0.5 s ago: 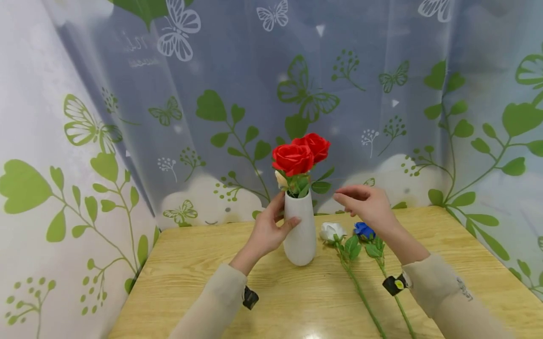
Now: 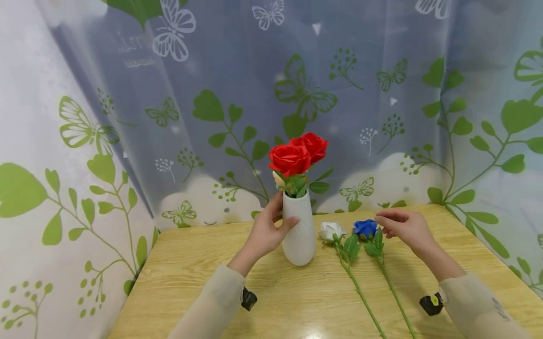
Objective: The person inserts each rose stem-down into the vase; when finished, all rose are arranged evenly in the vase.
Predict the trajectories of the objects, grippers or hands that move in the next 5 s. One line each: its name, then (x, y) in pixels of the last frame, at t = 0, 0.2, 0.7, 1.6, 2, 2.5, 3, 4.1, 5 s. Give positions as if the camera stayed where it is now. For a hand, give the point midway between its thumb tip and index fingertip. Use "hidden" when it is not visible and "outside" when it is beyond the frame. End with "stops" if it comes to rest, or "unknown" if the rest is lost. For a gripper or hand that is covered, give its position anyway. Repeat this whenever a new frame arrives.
blue rose: (367, 231) (367, 231) (367, 231) (368, 230) (366, 230) (367, 226) (360, 197) (369, 130) (421, 102)
right hand: (370, 214) (375, 223) (381, 248) (375, 261) (378, 260) (378, 254) (370, 231) (345, 184) (358, 145)

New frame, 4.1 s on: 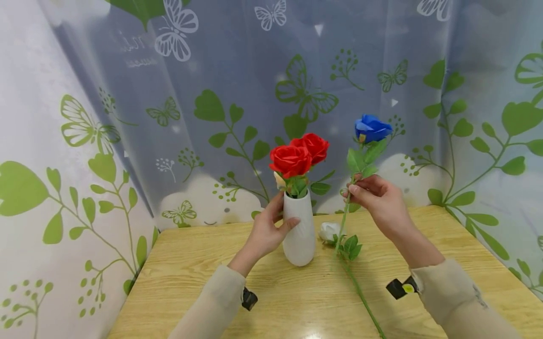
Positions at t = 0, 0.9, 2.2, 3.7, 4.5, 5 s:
blue rose: (371, 131) (423, 104) (333, 149) (310, 169) (323, 174) (323, 174)
right hand: (346, 185) (359, 146) (309, 183) (303, 191) (334, 214) (344, 241)

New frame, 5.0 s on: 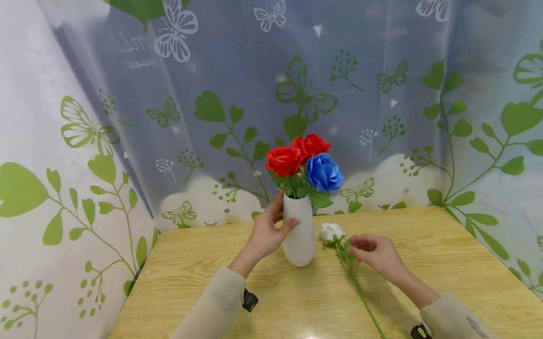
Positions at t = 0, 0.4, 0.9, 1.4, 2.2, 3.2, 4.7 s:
white rose: (332, 234) (332, 234) (332, 234) (332, 234) (333, 234) (356, 183) (481, 115)
right hand: (344, 242) (347, 255) (350, 262) (349, 264) (347, 268) (348, 226) (374, 171)

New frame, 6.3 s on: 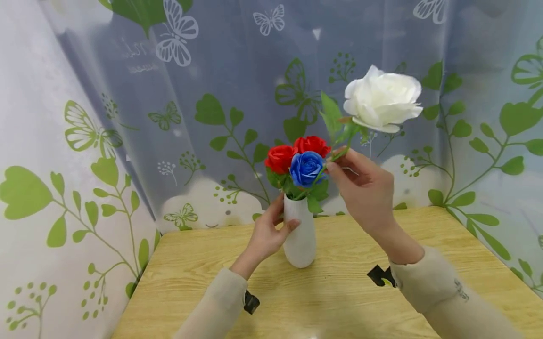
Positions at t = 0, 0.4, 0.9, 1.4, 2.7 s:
white rose: (381, 102) (357, 126) (335, 142) (323, 158) (331, 164)
right hand: (327, 163) (313, 174) (303, 188) (300, 196) (304, 192)

